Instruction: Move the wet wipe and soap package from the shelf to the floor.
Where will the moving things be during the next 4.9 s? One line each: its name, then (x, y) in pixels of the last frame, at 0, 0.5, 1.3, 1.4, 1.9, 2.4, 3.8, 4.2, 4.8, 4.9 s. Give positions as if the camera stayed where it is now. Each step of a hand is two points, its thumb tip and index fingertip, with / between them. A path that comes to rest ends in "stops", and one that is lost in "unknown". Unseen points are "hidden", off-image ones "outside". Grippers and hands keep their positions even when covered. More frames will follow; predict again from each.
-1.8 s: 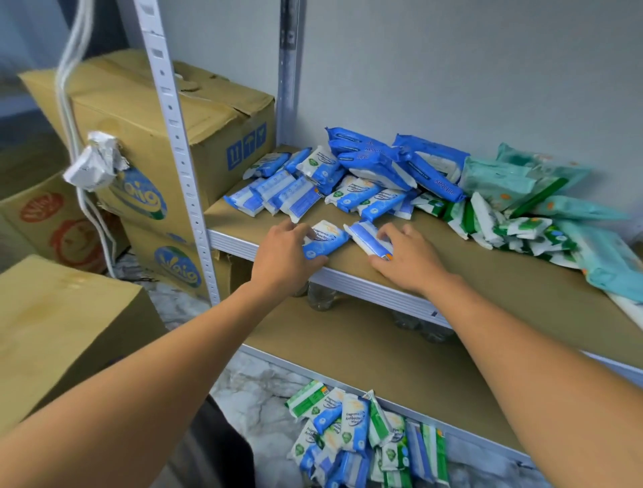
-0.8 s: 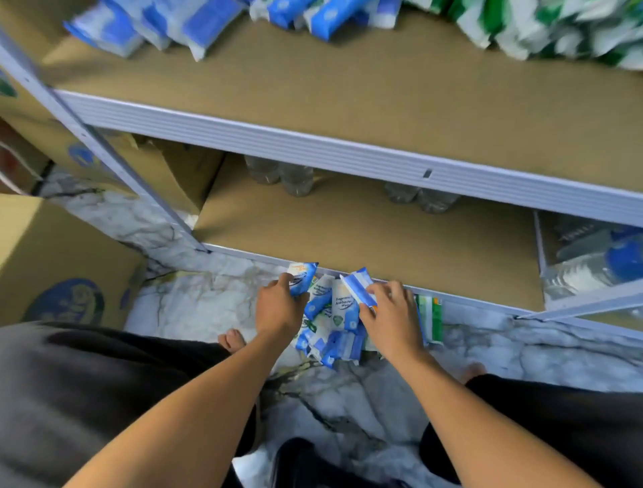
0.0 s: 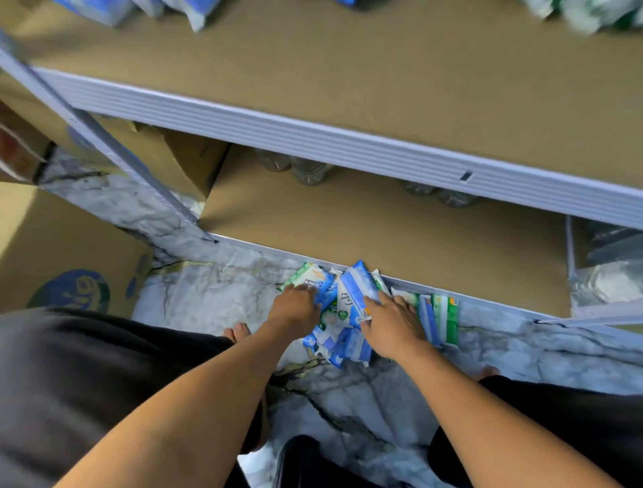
small blue striped wipe pack: outside outside outside outside (225, 1) (268, 60) (360, 341) (342, 411) stops
small blue and white wipe pack: outside outside outside outside outside (440, 63) (391, 339) (381, 396) stops
left hand: (318, 300)/(314, 290) (301, 290)/(296, 269) (209, 29)/outside (208, 20)/outside (225, 28)/(207, 14) (271, 96)/(245, 66) (359, 373)/(357, 335) (357, 375)/(359, 339) (353, 340)/(359, 289) (349, 311)/(344, 269)
right hand: (362, 318)/(367, 297) (361, 302)/(365, 284) (341, 56)/(353, 11) (331, 44)/outside (325, 23)/outside (437, 98)/(479, 100) (394, 372)/(399, 330) (401, 377)/(396, 344) (441, 363)/(432, 318) (458, 340)/(446, 285)

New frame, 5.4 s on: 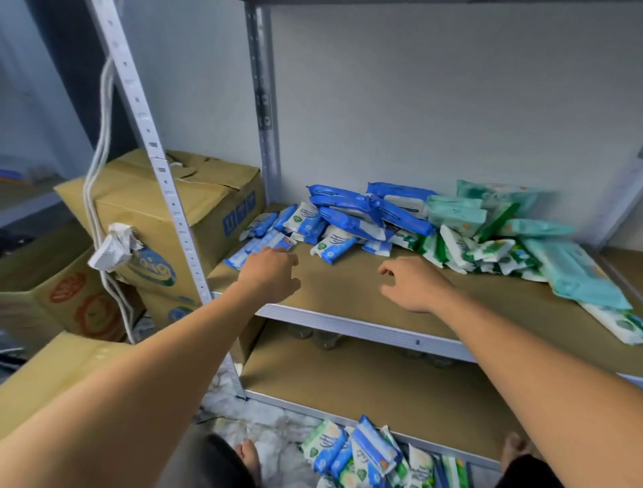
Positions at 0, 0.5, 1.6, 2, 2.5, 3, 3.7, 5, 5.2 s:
small blue striped wipe pack: (273, 242) (281, 253) (349, 327) (353, 442) outside outside stops
small blue and white wipe pack: (335, 244) (335, 240) (393, 364) (409, 474) outside stops
small blue striped wipe pack: (244, 256) (244, 256) (244, 256) (244, 256) (244, 256) (244, 256) (244, 256) (290, 266) (302, 272)
left hand: (300, 279)/(298, 260) (280, 270)/(276, 249) (350, 361)/(344, 323) (355, 470)/(349, 434) outside outside (300, 343)/(299, 333) (295, 287)/(285, 273) (308, 293)/(301, 274)
right hand: (382, 285)/(379, 269) (316, 271)/(319, 246) (396, 405)/(406, 360) outside/(414, 461) outside outside (361, 335)/(361, 317) (380, 273)/(388, 261) (381, 278)/(391, 266)

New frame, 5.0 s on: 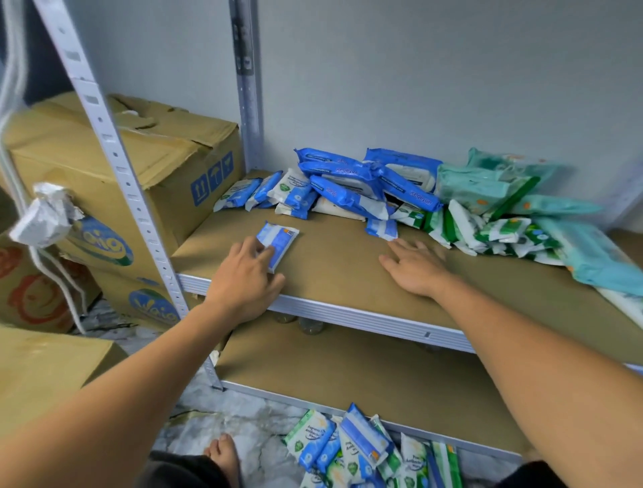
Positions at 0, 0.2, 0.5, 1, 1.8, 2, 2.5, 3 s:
small blue striped wipe pack: (275, 244) (291, 251) (299, 249) (311, 243) (367, 286) (365, 292) (358, 412) (328, 468)
small blue striped wipe pack: (382, 226) (382, 226) (382, 226) (383, 227) (430, 296) (428, 292) (418, 419) (404, 454)
left hand: (283, 270)/(270, 252) (300, 277)/(290, 254) (305, 271)/(299, 250) (315, 265)/(310, 244) (373, 304)/(360, 288) (375, 316)/(356, 281) (362, 440)/(350, 406) (335, 484)/(328, 466)
right hand: (383, 254)/(390, 240) (385, 260)/(394, 246) (398, 242)/(396, 234) (403, 238)/(399, 240) (433, 299)/(430, 281) (406, 304)/(422, 297) (420, 452)/(430, 417) (396, 477)/(400, 460)

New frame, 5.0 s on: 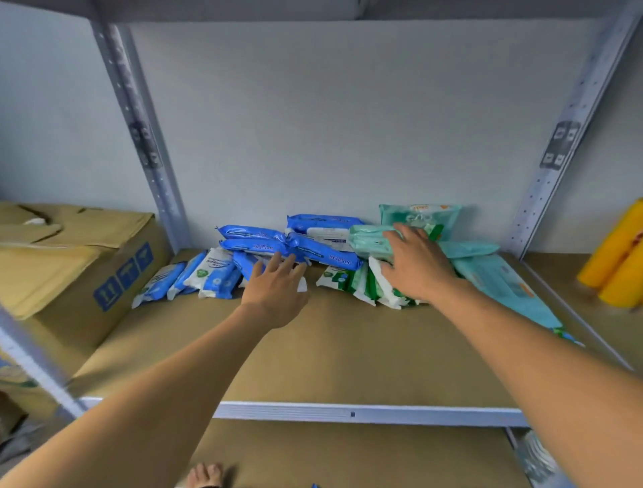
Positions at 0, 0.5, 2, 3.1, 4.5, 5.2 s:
large blue wet wipe pack: (267, 270) (261, 294) (273, 381) outside outside outside
large teal wet wipe pack: (377, 239) (386, 250) (377, 376) outside outside outside
small green striped wipe pack: hidden hidden (456, 349) (456, 349) (456, 349) (459, 332)
left hand: (309, 290)/(303, 258) (272, 332)/(284, 310) (298, 428)/(265, 373) outside (312, 417)/(308, 375) (410, 354)/(419, 325)
right hand: (382, 261)/(386, 229) (397, 285)/(385, 271) (353, 421)/(393, 368) outside (349, 417)/(353, 370) (459, 355)/(455, 326)

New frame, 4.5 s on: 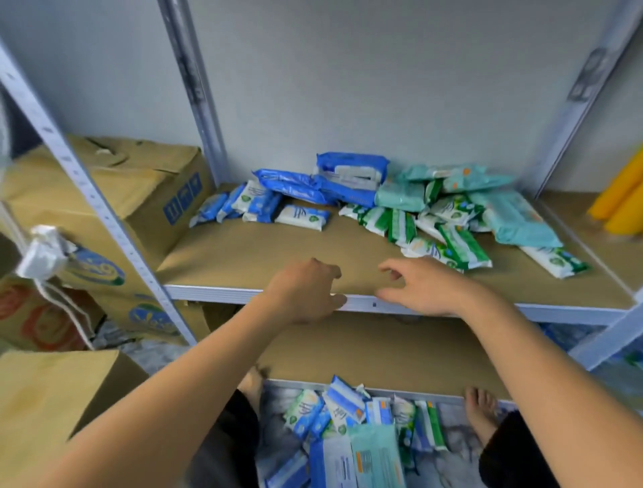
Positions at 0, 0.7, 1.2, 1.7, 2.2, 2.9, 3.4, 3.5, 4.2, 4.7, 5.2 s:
small green and white wipe pack: (430, 253) (430, 253) (441, 274) (382, 365) (333, 427) (327, 434) stops
small green striped wipe pack: (464, 247) (468, 247) (473, 275) (410, 370) (403, 414) (414, 419) stops
small green striped wipe pack: (377, 220) (377, 220) (377, 220) (377, 220) (377, 220) (377, 220) (377, 220) (377, 220) (377, 220) (380, 228) (356, 268)
small green striped wipe pack: (402, 226) (402, 226) (402, 226) (402, 226) (402, 226) (402, 226) (402, 226) (402, 226) (402, 226) (412, 250) (408, 281)
left hand: (345, 294)/(340, 269) (424, 260)/(434, 239) (429, 285)/(420, 263) (382, 384)/(370, 349) (336, 430)/(326, 418) (343, 453)/(336, 436) (366, 386)/(361, 364) (364, 355)/(360, 337) (370, 237)/(377, 224) (383, 242)/(375, 232) (352, 285)/(343, 278)
right hand: (375, 290)/(377, 264) (466, 264)/(465, 243) (474, 294)/(468, 271) (409, 388)/(419, 362) (384, 425)/(391, 416) (396, 447)/(395, 435) (395, 386)/(392, 372) (398, 353)/(394, 336) (388, 245)/(391, 235) (411, 259)/(419, 253) (410, 298)/(421, 294)

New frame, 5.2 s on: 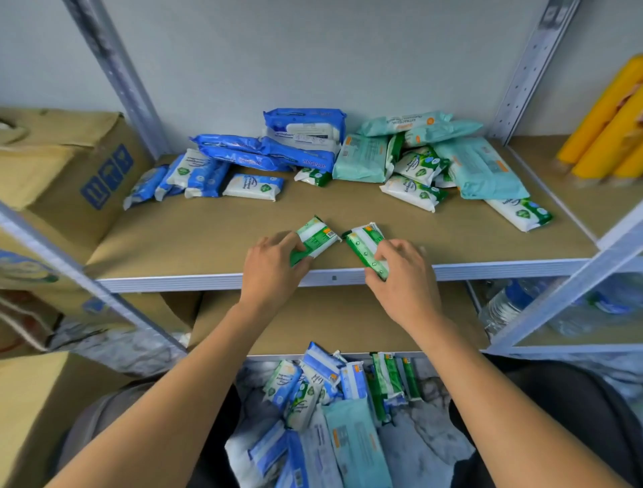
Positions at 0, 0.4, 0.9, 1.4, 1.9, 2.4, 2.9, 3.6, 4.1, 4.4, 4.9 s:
small green striped wipe pack: (312, 240) (308, 331) (302, 391) (297, 378) (296, 385) stops
small green striped wipe pack: (369, 249) (360, 339) (371, 394) (370, 375) stops
small blue and white wipe pack: (253, 187) (253, 187) (253, 187) (253, 187) (253, 187) (253, 187) (253, 187) (271, 204) (301, 254) (312, 313) (343, 401)
small green and white wipe pack: (413, 192) (413, 192) (413, 192) (413, 192) (413, 192) (413, 192) (413, 192) (390, 211) (372, 249) (367, 304) (393, 412)
left hand: (308, 260)/(297, 253) (311, 352)/(300, 327) (301, 399)/(293, 389) (305, 399)/(297, 387) (315, 399)/(311, 385) (321, 355)/(319, 335) (301, 229)/(294, 209) (303, 213)/(281, 207) (304, 272)/(290, 247) (311, 340)/(300, 307) (348, 416)/(337, 388)
right hand: (370, 269)/(380, 263) (360, 368)/(367, 344) (370, 408)/(375, 396) (365, 394)/(369, 375) (362, 405)/(366, 396) (351, 359)/(353, 336) (377, 222)/(382, 206) (398, 232)/(400, 220) (378, 273)/(385, 259) (372, 336)/(381, 311) (387, 430)/(400, 409)

